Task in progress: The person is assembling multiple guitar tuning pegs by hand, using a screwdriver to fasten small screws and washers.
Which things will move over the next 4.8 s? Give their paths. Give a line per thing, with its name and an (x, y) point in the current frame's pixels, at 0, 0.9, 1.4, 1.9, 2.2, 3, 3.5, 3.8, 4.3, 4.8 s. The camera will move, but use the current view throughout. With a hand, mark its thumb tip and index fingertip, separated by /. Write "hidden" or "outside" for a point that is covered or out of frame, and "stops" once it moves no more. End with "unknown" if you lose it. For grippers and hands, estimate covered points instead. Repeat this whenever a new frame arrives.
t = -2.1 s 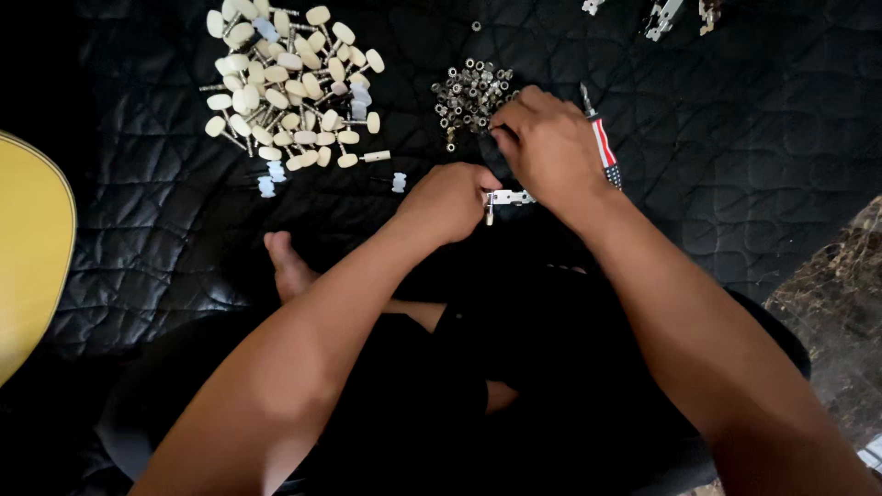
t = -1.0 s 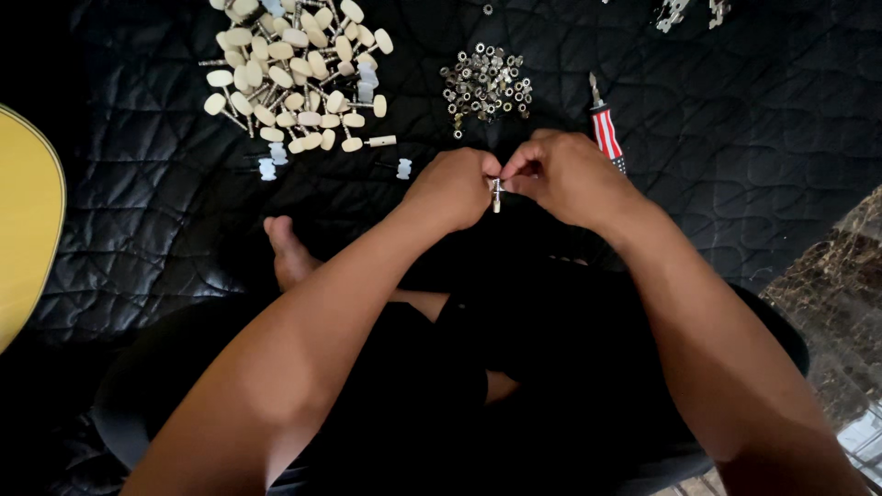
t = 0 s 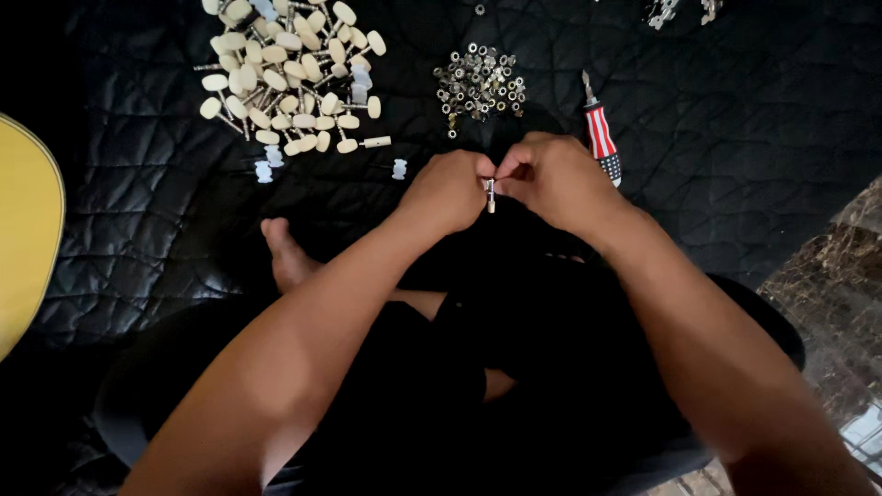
metal tuner plate assembly: (489, 185) (495, 185) (487, 165) (483, 166) (485, 166) (484, 167) (484, 168) (482, 161) (486, 163) (499, 160)
flag-patterned screwdriver: (599, 132) (599, 132) (599, 132) (599, 132) (599, 132) (599, 132) (599, 132) (599, 132) (599, 132) (611, 116)
left hand: (485, 187)/(496, 184) (475, 184)/(501, 188) (477, 159)/(496, 158) (475, 161)/(491, 157) (475, 162)/(492, 158) (469, 160)/(495, 157) (467, 167)/(496, 167) (471, 162)/(488, 157) (473, 160)/(489, 157) (466, 154)/(493, 154)
right hand: (498, 189)/(502, 180) (490, 124)/(492, 125) (508, 171)/(503, 164) (498, 172)/(495, 166) (498, 173)/(499, 164) (496, 163)/(494, 163) (495, 164)/(494, 163) (497, 156)/(500, 154) (500, 157)/(500, 151) (618, 145)/(643, 120)

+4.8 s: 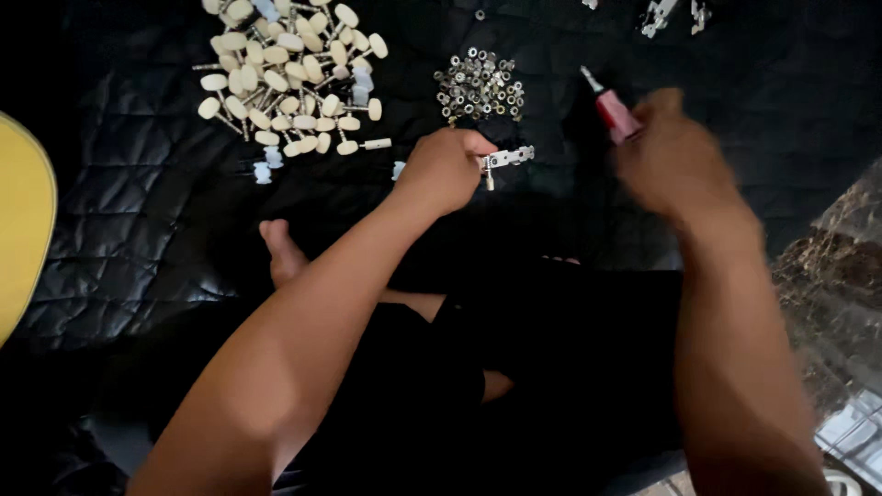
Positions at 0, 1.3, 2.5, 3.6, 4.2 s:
flag-patterned screwdriver: (616, 116) (546, 196) (539, 186) (542, 164) (533, 180)
right hand: (620, 145)/(645, 121) (556, 217)/(553, 183) (532, 201)/(554, 181) (550, 174)/(562, 137) (537, 193)/(546, 174)

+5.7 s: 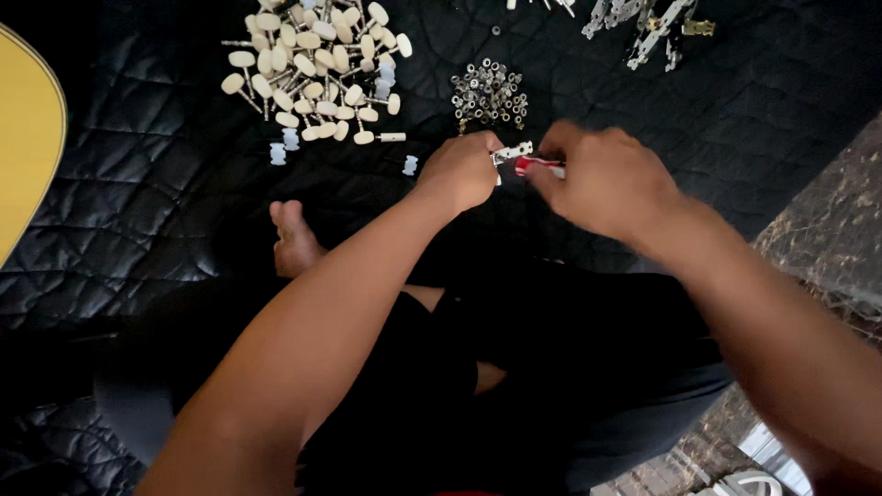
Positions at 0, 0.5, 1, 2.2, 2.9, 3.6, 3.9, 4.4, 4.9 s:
right hand: (539, 173)/(550, 156) (529, 196)/(547, 153) (557, 173)/(574, 148) (553, 154)/(590, 153) (552, 159)/(586, 164) (546, 160)/(586, 162) (547, 167)/(579, 158) (545, 191)/(563, 146) (558, 178)/(585, 155)

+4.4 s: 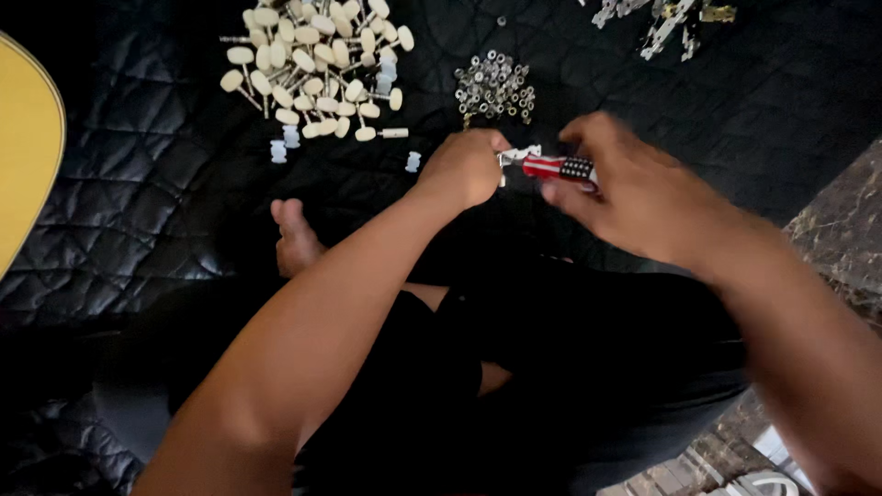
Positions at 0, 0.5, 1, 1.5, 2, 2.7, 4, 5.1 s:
metal tuner plate assembly: (513, 156) (510, 155) (512, 156) (512, 157) (509, 157) (536, 166) (534, 9) (615, 103)
flag-patterned screwdriver: (551, 167) (553, 159) (552, 166) (544, 162) (543, 158) (628, 151) (550, 174) (550, 174)
left hand: (481, 169)/(512, 157) (482, 167)/(507, 150) (488, 172)/(509, 149) (485, 167)/(512, 158) (495, 166)/(513, 162) (506, 163)/(535, 161) (525, 54)/outside (600, 108)/(595, 79)
right hand: (549, 189)/(569, 143) (563, 176)/(592, 151) (544, 183)/(566, 134) (543, 169)/(590, 168) (547, 186)/(551, 121) (642, 160)/(640, 144) (476, 156)/(480, 127) (622, 130)/(638, 106)

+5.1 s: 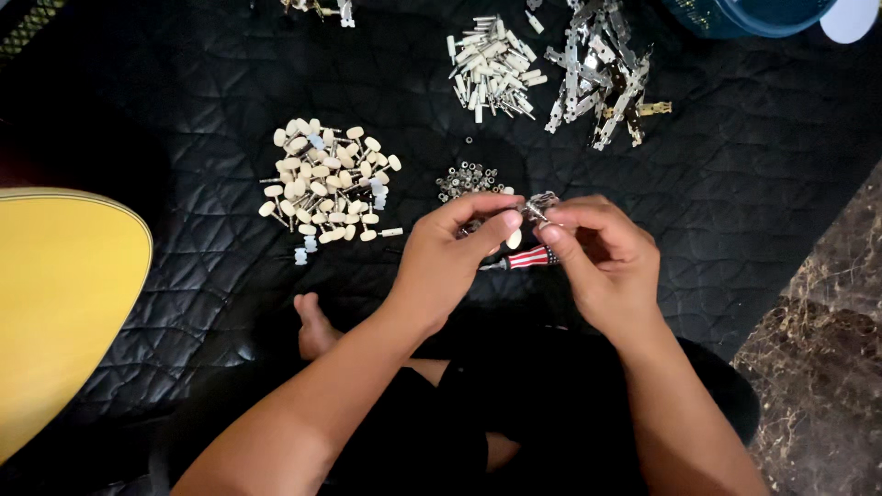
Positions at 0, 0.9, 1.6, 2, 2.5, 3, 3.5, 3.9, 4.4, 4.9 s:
metal tuner plate assembly: (531, 211) (511, 206) (527, 215) (535, 227) (531, 242) (457, 169) (428, 156) (434, 162) (438, 164) (433, 156)
cream-knob tuning key: (546, 225) (524, 213) (544, 234) (546, 250) (541, 266) (480, 174) (453, 151) (459, 169) (463, 172) (459, 159)
left hand: (518, 216)/(515, 194) (501, 216)/(501, 202) (515, 223)/(515, 228) (523, 233)/(525, 244) (514, 248)/(520, 258) (450, 177)/(456, 177) (422, 156)/(437, 160) (434, 147)/(447, 177) (434, 152)/(454, 177) (424, 152)/(452, 165)
right hand: (538, 230)/(545, 212) (525, 227)/(518, 216) (553, 238)/(542, 216) (550, 240)/(552, 229) (540, 258)/(542, 249) (518, 190)/(519, 180) (503, 220)/(501, 199) (499, 222)/(500, 204) (494, 224)/(498, 206) (506, 151)/(503, 133)

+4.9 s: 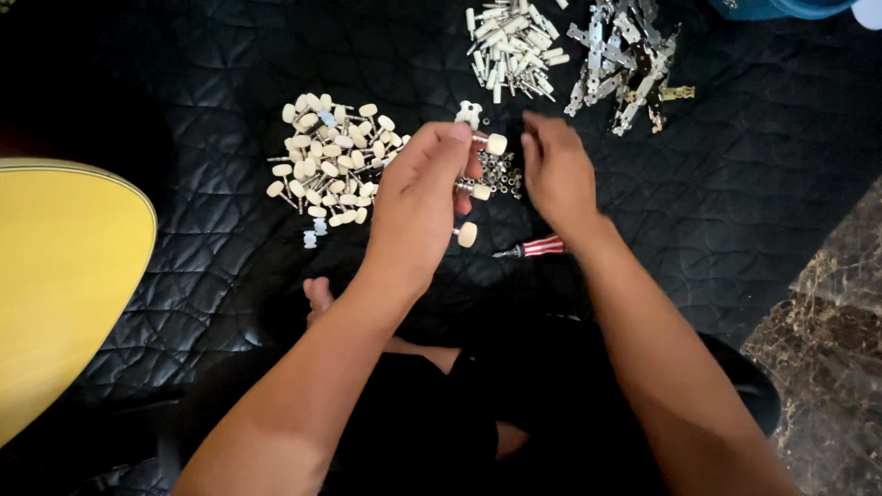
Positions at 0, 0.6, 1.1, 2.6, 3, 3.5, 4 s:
metal tuner plate assembly: (466, 138) (479, 138) (568, 216) (523, 287) (524, 258) (512, 255) (509, 253)
flag-patterned screwdriver: (542, 247) (542, 247) (542, 247) (534, 242) (560, 225) (593, 202) (593, 202)
cream-knob tuning key: (493, 142) (506, 150) (588, 236) (520, 310) (524, 275) (515, 268) (510, 267)
left hand: (457, 134)/(485, 148) (469, 156)/(497, 156) (554, 218)/(570, 187) (520, 289)/(514, 291) (518, 260)/(520, 260) (511, 248)/(509, 253) (509, 248)/(503, 249)
right hand: (527, 136)/(525, 116) (519, 104)/(515, 88) (611, 212)/(618, 192) (540, 245)/(536, 237) (557, 186)/(567, 160) (484, 198)/(489, 192) (485, 198)/(488, 188)

